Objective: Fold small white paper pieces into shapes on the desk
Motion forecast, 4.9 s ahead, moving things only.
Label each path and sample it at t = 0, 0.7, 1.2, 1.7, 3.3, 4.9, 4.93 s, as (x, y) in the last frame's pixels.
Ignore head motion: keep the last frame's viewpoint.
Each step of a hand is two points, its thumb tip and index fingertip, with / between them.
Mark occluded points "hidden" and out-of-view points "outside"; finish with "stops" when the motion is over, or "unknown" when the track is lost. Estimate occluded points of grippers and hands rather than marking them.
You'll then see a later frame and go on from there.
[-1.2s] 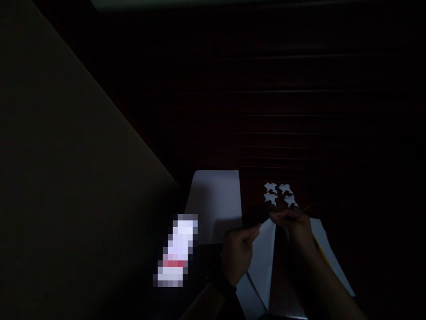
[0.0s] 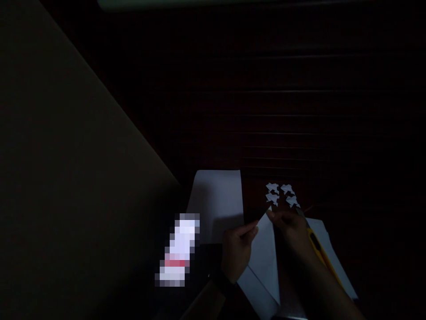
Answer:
folded white paper sheet: (262, 264) (265, 260) (266, 257) (267, 257) (256, 267) (248, 252) (249, 252)
left hand: (257, 228)/(259, 220) (256, 226)/(259, 222) (257, 227)/(259, 230) (259, 232)/(259, 234) (241, 212)/(240, 227) (236, 210)/(236, 217) (238, 211)/(238, 217)
right hand: (271, 213)/(269, 220) (268, 215)/(267, 224) (267, 216)/(267, 224) (268, 214)/(268, 224) (256, 231)/(260, 245) (251, 223)/(247, 225) (252, 222)/(248, 225)

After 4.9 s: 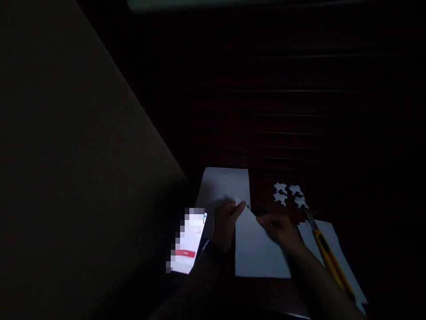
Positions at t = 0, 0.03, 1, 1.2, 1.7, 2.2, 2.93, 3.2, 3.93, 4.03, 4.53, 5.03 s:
folded white paper sheet: (256, 247) (257, 247) (254, 239) (254, 237) (272, 256) (279, 267) (268, 259) (267, 259) (237, 222) (239, 220) (273, 197) (259, 229)
right hand: (260, 219)/(255, 222) (260, 219)/(256, 222) (282, 225)/(276, 219) (266, 225)/(262, 220) (272, 237)/(266, 241) (279, 245)/(280, 252) (274, 241)/(270, 248) (291, 233)/(282, 237) (274, 241)/(257, 241) (276, 240)/(249, 245) (290, 208)/(288, 204) (271, 224)/(266, 215)

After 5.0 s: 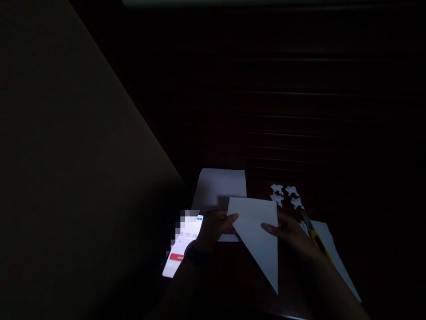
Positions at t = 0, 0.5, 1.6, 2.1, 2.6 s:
folded white paper sheet: (258, 231) (264, 231) (266, 240) (244, 219) (269, 234)
left hand: (238, 215)/(239, 217) (247, 222)/(249, 225) (241, 222)/(245, 216) (245, 208)/(248, 210) (267, 228)/(262, 241)
right hand: (270, 226)/(264, 217) (271, 227)/(267, 216) (277, 228)/(272, 223) (268, 238)/(259, 216) (284, 219)/(272, 211)

